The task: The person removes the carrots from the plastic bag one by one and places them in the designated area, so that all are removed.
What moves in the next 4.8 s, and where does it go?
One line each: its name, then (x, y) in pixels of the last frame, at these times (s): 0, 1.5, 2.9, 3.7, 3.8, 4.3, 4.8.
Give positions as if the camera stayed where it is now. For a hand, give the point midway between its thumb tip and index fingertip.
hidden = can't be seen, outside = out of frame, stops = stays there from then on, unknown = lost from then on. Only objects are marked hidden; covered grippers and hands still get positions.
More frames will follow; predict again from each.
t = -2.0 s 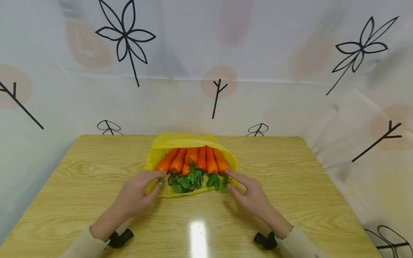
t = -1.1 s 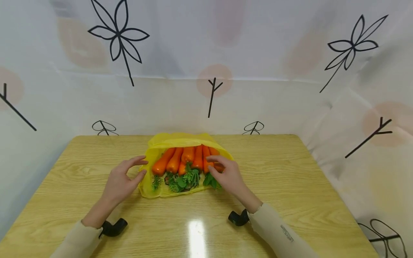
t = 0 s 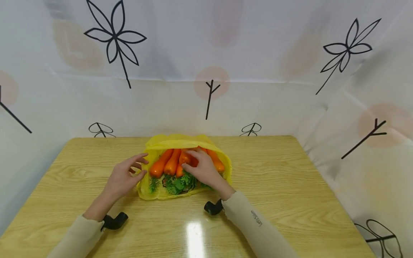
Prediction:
orange carrot with feathery leaves: (185, 157) (186, 158) (197, 161) (236, 166) (242, 165) (255, 162) (247, 163)
right hand: (188, 159) (185, 162) (210, 163) (255, 168) (261, 167) (276, 162) (261, 166)

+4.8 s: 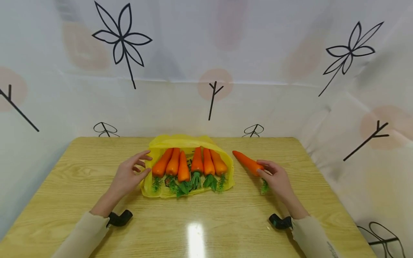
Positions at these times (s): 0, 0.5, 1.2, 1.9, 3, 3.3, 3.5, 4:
orange carrot with feathery leaves: (249, 163) (243, 159) (240, 158) (244, 157) stops
right hand: (263, 167) (255, 164) (251, 164) (258, 161) (231, 169) (220, 171) (213, 167) (201, 165)

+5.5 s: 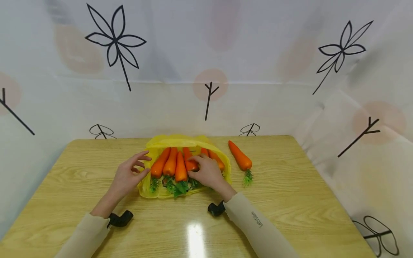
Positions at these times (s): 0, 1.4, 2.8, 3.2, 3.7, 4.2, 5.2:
orange carrot with green stalks: (190, 160) (191, 159) (222, 174) (237, 175) (254, 172) (264, 160) (252, 157)
right hand: (193, 167) (199, 161) (236, 181) (252, 181) (269, 178) (277, 167) (263, 161)

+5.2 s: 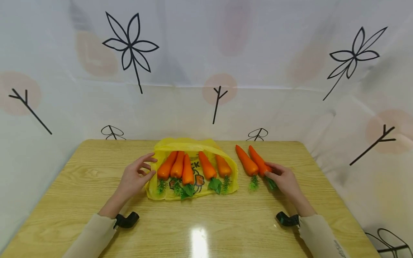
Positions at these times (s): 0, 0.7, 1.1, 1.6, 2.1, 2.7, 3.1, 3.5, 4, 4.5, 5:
orange carrot with broad leaves: (207, 166) (207, 166) (207, 166) (207, 166) (207, 166) (207, 166) (206, 165) (203, 165) (200, 165) stops
right hand: (271, 167) (268, 166) (269, 165) (258, 167) (240, 171) (222, 172) (215, 172) (208, 174) stops

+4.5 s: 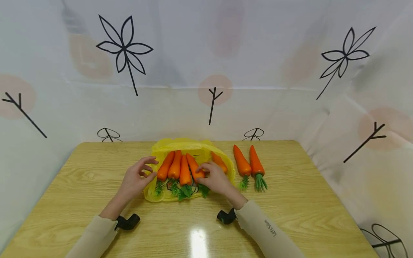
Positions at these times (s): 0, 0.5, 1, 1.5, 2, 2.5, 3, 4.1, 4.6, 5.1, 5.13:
orange carrot with broad leaves: (194, 167) (195, 167) (199, 167) (208, 169) (224, 171) (243, 171) (263, 169) (273, 164) (267, 165) stops
right hand: (201, 177) (203, 175) (209, 175) (220, 177) (240, 180) (262, 178) (282, 173) (287, 167) (285, 167) (281, 164) (280, 164)

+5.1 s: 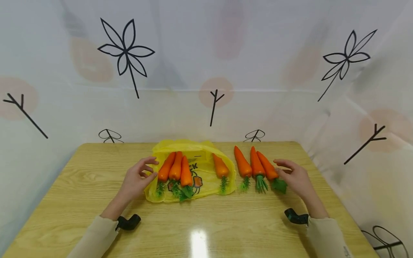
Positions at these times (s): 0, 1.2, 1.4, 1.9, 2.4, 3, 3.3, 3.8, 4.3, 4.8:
light orange carrot with feathery leaves: (220, 166) (220, 166) (220, 166) (215, 169) (206, 169) (205, 170) (206, 170) (207, 169) (214, 172) (228, 174)
right hand: (281, 166) (230, 174) (226, 175) (219, 175) (213, 177) (214, 176) (215, 176) (220, 176) (230, 178) (246, 178)

